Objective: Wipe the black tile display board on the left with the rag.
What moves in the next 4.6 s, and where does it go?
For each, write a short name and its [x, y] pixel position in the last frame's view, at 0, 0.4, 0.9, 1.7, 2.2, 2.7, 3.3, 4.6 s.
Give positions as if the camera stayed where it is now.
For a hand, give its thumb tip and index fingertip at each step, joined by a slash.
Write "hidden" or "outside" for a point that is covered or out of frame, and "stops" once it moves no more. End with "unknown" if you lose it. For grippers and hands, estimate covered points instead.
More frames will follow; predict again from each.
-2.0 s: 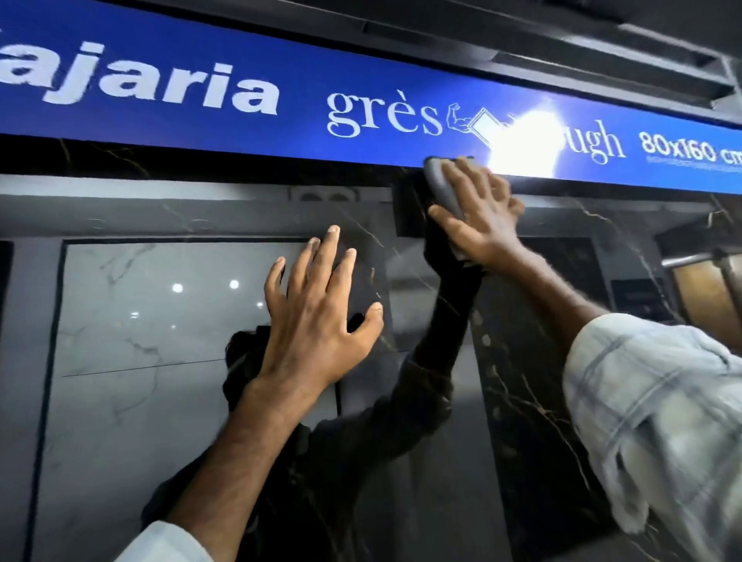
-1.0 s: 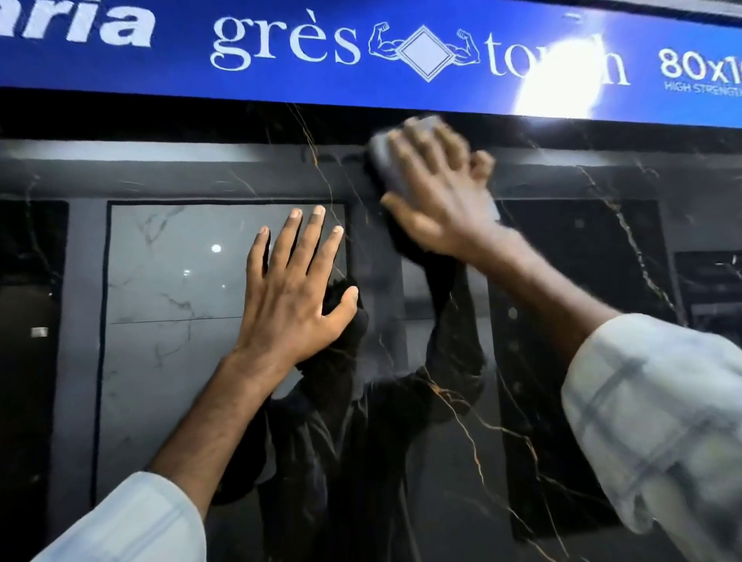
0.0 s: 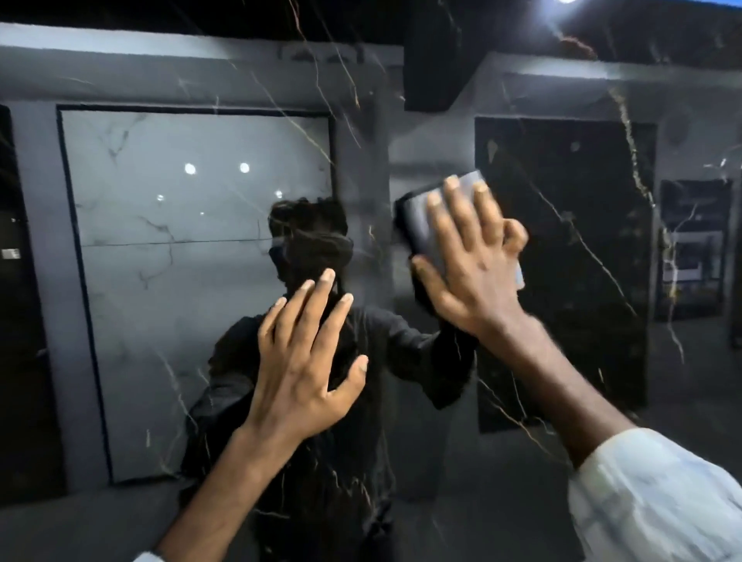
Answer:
folded gray rag: [457, 234] [435, 305] [464, 351] [518, 463] [509, 555] [484, 538] [583, 494] [552, 318]
left hand: [357, 349]/[339, 295] [354, 353]/[339, 300] [362, 440]/[347, 381] [368, 501]/[363, 436] [370, 497]/[362, 440] [371, 494]/[362, 442] [443, 445]/[425, 393] [425, 357]/[405, 302]
right hand: [421, 255]/[440, 198] [406, 336]/[411, 281] [436, 377]/[449, 325] [485, 472]/[526, 444] [472, 548]/[528, 527] [469, 526]/[520, 514] [567, 479]/[611, 484] [521, 333]/[534, 284]

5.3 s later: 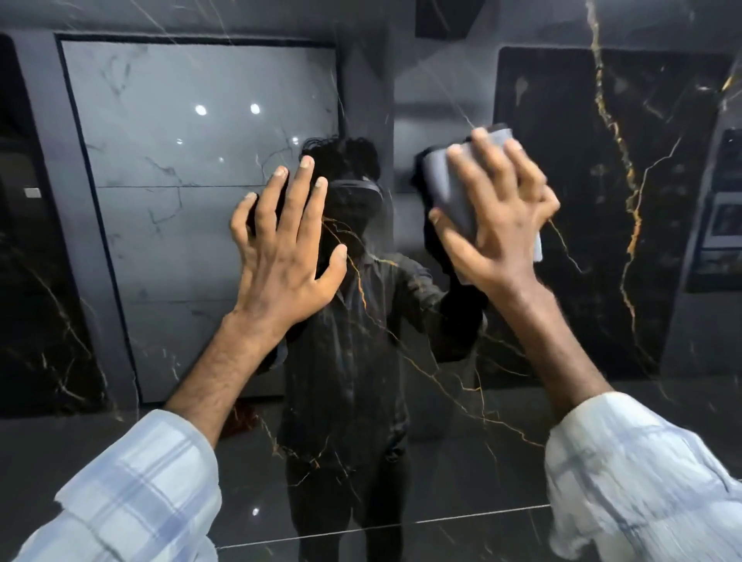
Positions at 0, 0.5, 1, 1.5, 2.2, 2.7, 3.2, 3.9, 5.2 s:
folded gray rag: [478, 203] [431, 177] [487, 64] [449, 9] outside outside outside outside [530, 211]
left hand: [334, 241]/[307, 177] [336, 192]/[309, 118] [347, 145]/[320, 69] [365, 58]/outside [372, 59]/outside [377, 64]/outside [457, 56]/outside [469, 91]/outside [444, 244]/[429, 180]
right hand: [436, 216]/[452, 158] [404, 213]/[389, 152] [434, 84]/[454, 6] [406, 40]/outside outside outside outside outside [497, 237]/[497, 181]

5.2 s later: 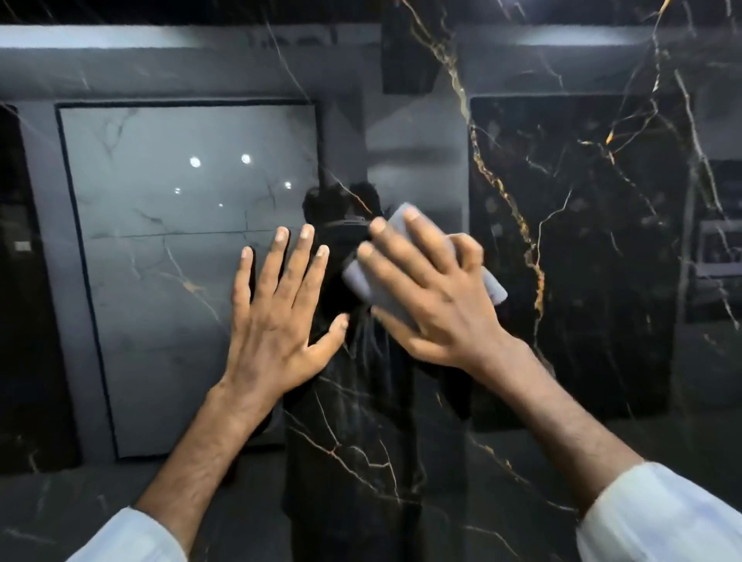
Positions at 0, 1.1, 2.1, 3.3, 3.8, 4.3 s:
folded gray rag: [417, 272] [451, 452] outside [565, 534] [577, 470] [637, 375]
left hand: [337, 308]/[311, 244] [327, 427]/[309, 365] [347, 504]/[344, 436] [441, 425]/[421, 388] [440, 426]/[424, 386] [447, 412]/[428, 361]
right hand: [387, 301]/[380, 243] [407, 456]/[443, 403] [538, 558]/outside outside/[548, 506] [555, 475]/[557, 425] [589, 380]/[619, 336]

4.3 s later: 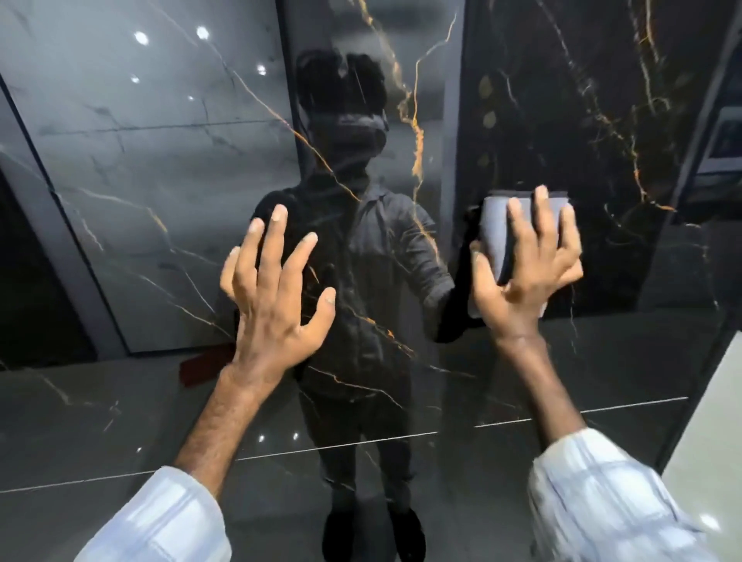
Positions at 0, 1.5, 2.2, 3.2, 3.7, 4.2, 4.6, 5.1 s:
folded gray rag: [519, 246] [446, 58] outside outside outside outside outside [550, 125]
left hand: [323, 284]/[302, 234] [330, 4]/outside outside outside outside outside [445, 134]/[420, 57] [449, 193]/[429, 119]
right hand: [476, 254]/[509, 206] [421, 69]/outside outside outside outside outside outside [526, 155]/[524, 82]

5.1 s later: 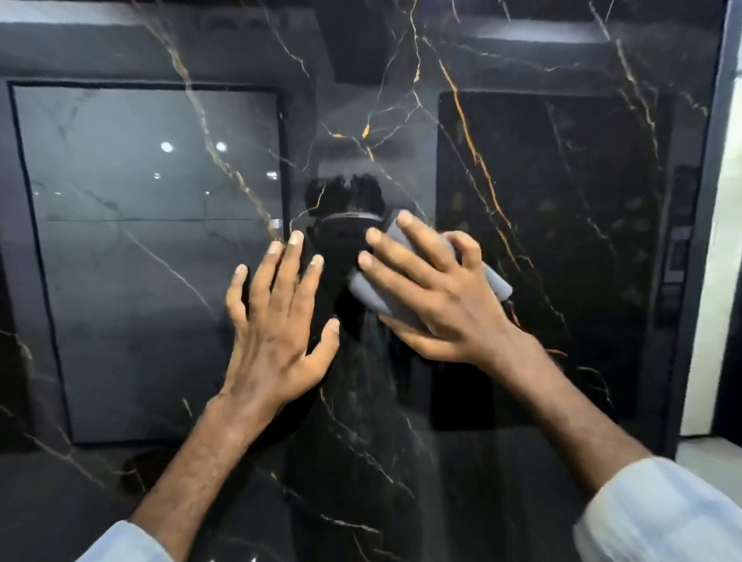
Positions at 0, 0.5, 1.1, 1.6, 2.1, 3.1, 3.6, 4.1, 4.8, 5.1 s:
folded gray rag: [420, 276] [449, 362] [486, 383] [489, 434] [504, 522] [618, 522] [630, 490] [608, 453] [638, 384] [500, 433]
left hand: [333, 330]/[310, 264] [346, 431]/[324, 363] [345, 423]/[322, 364] [337, 488]/[326, 426] [337, 485]/[323, 430] [434, 486]/[423, 427] [443, 468]/[417, 420] [443, 474]/[422, 424] [417, 417]/[402, 367] [424, 416]/[405, 368]
right hand: [403, 300]/[391, 240] [420, 383]/[408, 330] [453, 390]/[467, 336] [450, 443]/[469, 390] [480, 506]/[530, 486] [623, 509]/[660, 519] [611, 467]/[653, 459] [565, 452]/[591, 412] [589, 376]/[633, 345] [477, 459]/[454, 414]

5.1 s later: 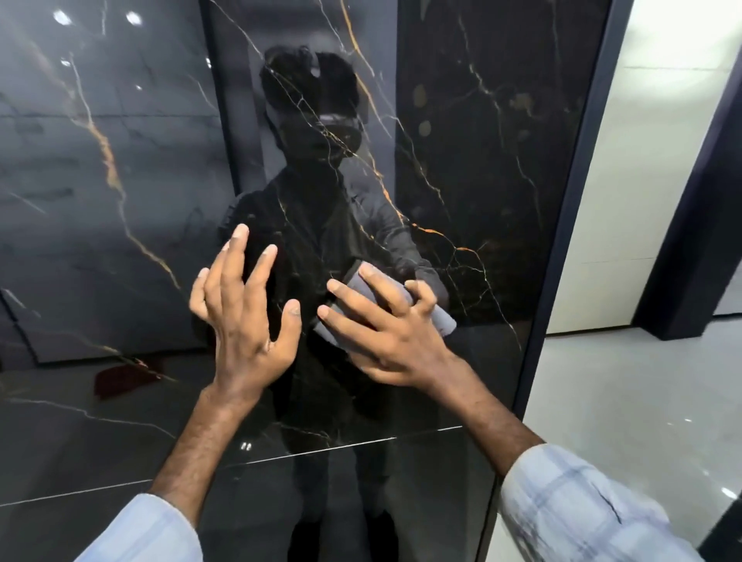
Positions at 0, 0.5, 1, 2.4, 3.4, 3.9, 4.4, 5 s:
folded gray rag: [377, 313] [426, 231] [425, 106] outside outside outside outside [499, 192]
left hand: [292, 298]/[268, 250] [292, 243]/[262, 183] [258, 113]/[213, 19] outside outside outside outside [375, 218]/[358, 155]
right hand: [355, 338]/[330, 297] [384, 256]/[394, 199] [378, 127]/[393, 46] outside outside outside [511, 26]/outside [468, 218]/[451, 160]

